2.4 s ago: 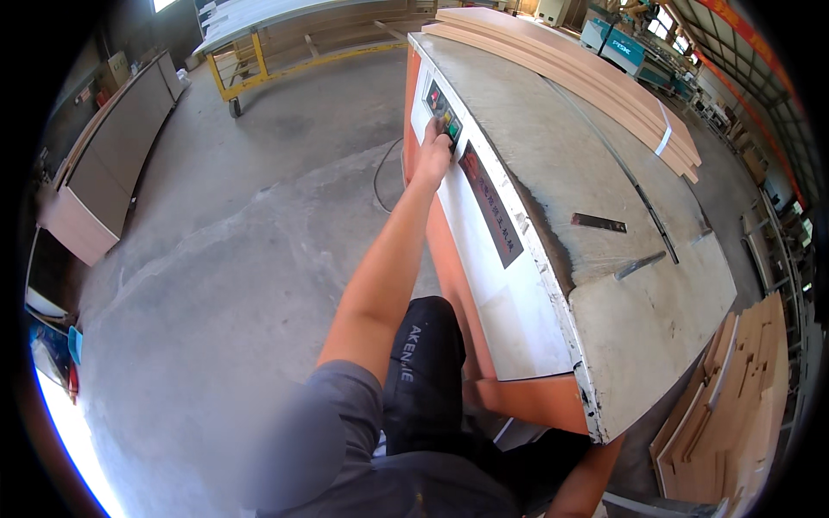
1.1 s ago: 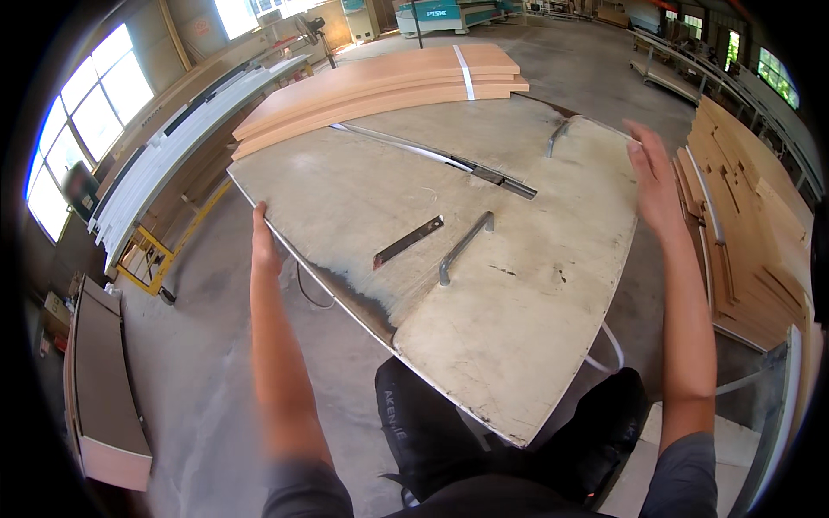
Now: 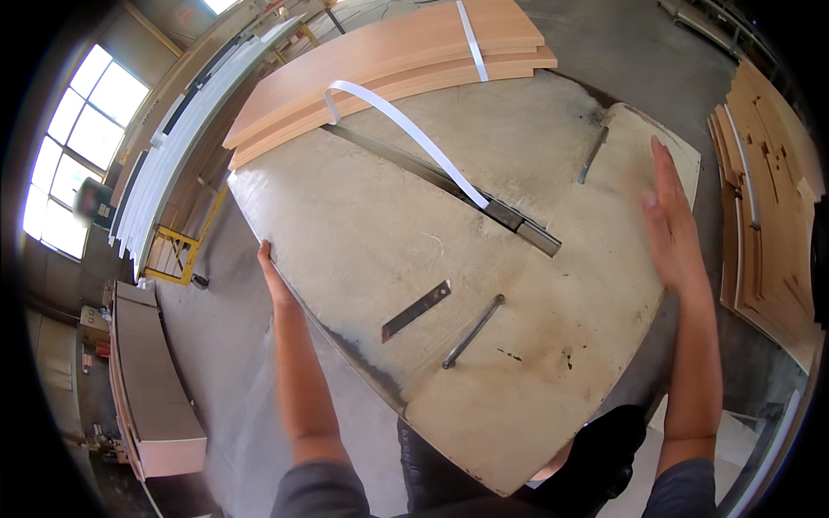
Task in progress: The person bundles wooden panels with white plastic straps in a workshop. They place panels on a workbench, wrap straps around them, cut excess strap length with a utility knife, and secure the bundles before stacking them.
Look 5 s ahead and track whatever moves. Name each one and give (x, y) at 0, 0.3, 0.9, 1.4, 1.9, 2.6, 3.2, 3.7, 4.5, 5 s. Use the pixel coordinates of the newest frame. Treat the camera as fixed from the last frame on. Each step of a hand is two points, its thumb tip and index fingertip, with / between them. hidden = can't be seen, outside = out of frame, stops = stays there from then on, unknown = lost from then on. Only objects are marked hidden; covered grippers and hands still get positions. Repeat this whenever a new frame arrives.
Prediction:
stack of long wooden panels: (382, 67) (382, 67) (382, 67) (382, 67) (344, 86) (333, 117) (363, 110) (385, 125) (478, 103) (485, 84)
flat metal knife blade: (416, 311) (416, 311) (416, 311) (416, 311) (416, 311) (441, 329) (544, 377) (533, 360) stops
left hand: (265, 244)/(292, 233) (275, 252)/(278, 261) (312, 265)/(296, 267) (243, 149)/(243, 160) (266, 113)/(281, 127) (234, 233)/(257, 255) (248, 253)/(259, 255) (328, 162)/(335, 147) (417, 110)/(425, 100) (355, 186)/(368, 158)
right hand: (646, 195)/(658, 147) (638, 197)/(654, 152) (373, 493)/(421, 460) (283, 193)/(333, 108) (224, 296)/(259, 283) (426, 360)/(442, 434) (543, 403)/(551, 407) (331, 359)/(348, 364) (398, 354)/(399, 353) (371, 317)/(455, 322)

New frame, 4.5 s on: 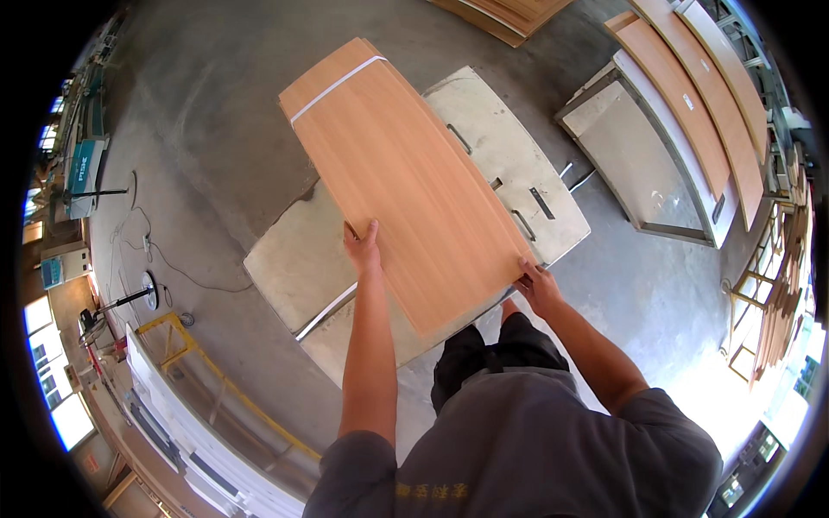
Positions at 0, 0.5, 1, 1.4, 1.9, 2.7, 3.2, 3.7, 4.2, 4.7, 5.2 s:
white plastic strap: (328, 310) (328, 310) (328, 310) (342, 299) (300, 314) (310, 378) (308, 358) (242, 368) (360, 303) (368, 324) (397, 252)
left hand: (376, 220)/(353, 214) (418, 272)/(389, 263) (407, 277)/(378, 271) (288, 334)/(294, 336) (345, 279)/(344, 265) (327, 287)/(358, 277) (257, 423)/(260, 412) (164, 323)/(170, 317) (347, 283)/(335, 277) (214, 367)/(229, 365) (173, 416)/(183, 392)
right hand: (525, 259)/(518, 264) (512, 265)/(523, 229) (490, 258)/(481, 214) (506, 283)/(474, 244) (495, 275)/(472, 242) (494, 263)/(469, 232) (503, 258)/(477, 225) (504, 257)/(482, 224) (518, 206)/(522, 201) (606, 156)/(615, 161) (541, 150)/(536, 142)

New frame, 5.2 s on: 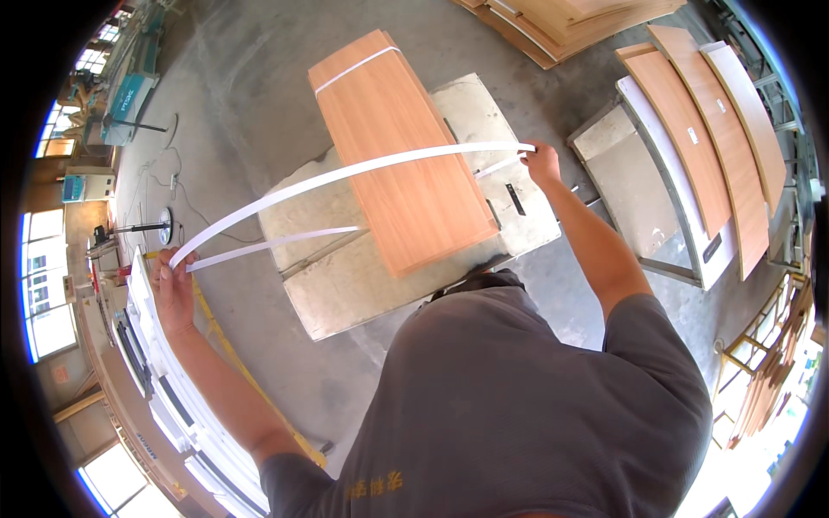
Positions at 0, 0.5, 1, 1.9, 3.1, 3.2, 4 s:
white plastic strap: (339, 175) (357, 191) (365, 174) (371, 190) (437, 183) (436, 187) (423, 197)
left hand: (160, 269)/(174, 260) (168, 282)/(181, 273) (169, 283)/(184, 266) (217, 277)/(209, 262) (405, 199)/(396, 192) (403, 212)/(396, 198) (413, 253)/(400, 215)
right hand: (524, 153)/(522, 145) (524, 160)/(520, 152) (488, 169)/(491, 165) (486, 180)/(486, 171) (468, 250)/(463, 229) (469, 251)/(463, 229) (478, 256)/(466, 228)

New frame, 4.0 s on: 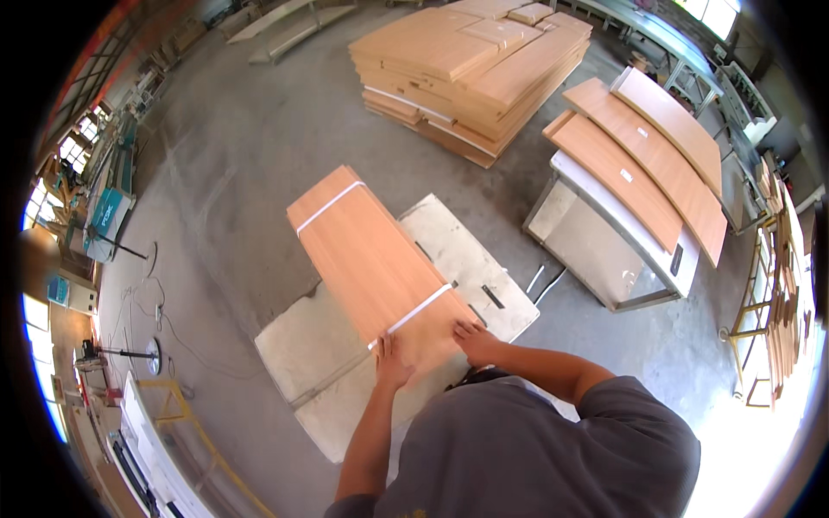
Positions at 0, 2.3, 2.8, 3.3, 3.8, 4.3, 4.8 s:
stack of long wooden panels: (378, 265) (378, 265) (378, 265) (365, 265) (361, 260) (336, 226) (398, 113)
white plastic strap: (414, 313) (414, 313) (414, 313) (414, 313) (405, 319) (362, 318) (348, 155)
left hand: (413, 367)/(394, 335) (438, 343)/(413, 339) (437, 334)/(436, 371) (444, 359)/(455, 381) (452, 369)/(466, 382) (367, 372)/(376, 372) (302, 236)/(311, 248)
right hand: (473, 355)/(455, 333) (620, 276)/(616, 275) (509, 165)/(503, 165) (358, 163)/(350, 156) (324, 199)/(339, 195) (337, 196)/(352, 199) (473, 86)/(484, 103)

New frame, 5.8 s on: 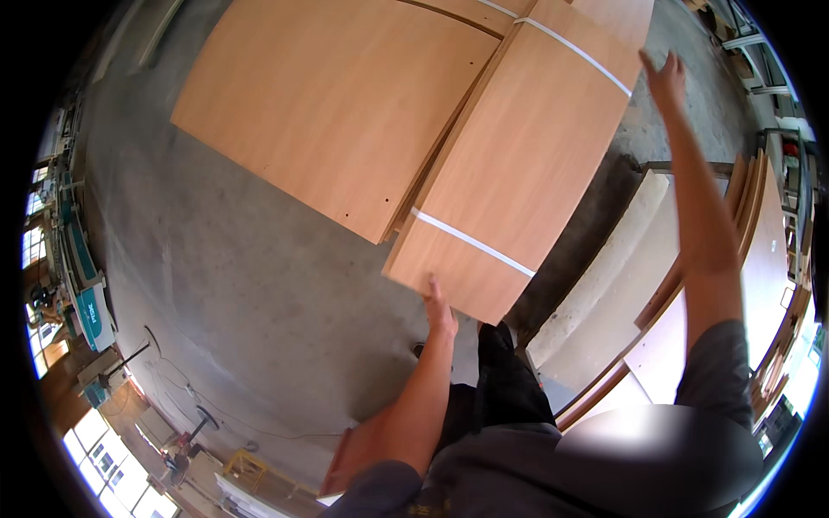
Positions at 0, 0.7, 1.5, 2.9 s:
stack of long wooden panels: (525, 149) (540, 139) (556, 143) (556, 192)
white plastic strap: (474, 242) (497, 213) (505, 213) (512, 230)
left hand: (428, 280)/(432, 274) (438, 247)/(427, 246) (434, 233)/(432, 245) (473, 330)/(478, 321)
right hand: (641, 61)/(673, 60) (562, 172)/(582, 172) (537, 206)/(559, 204) (480, 443)/(481, 434)

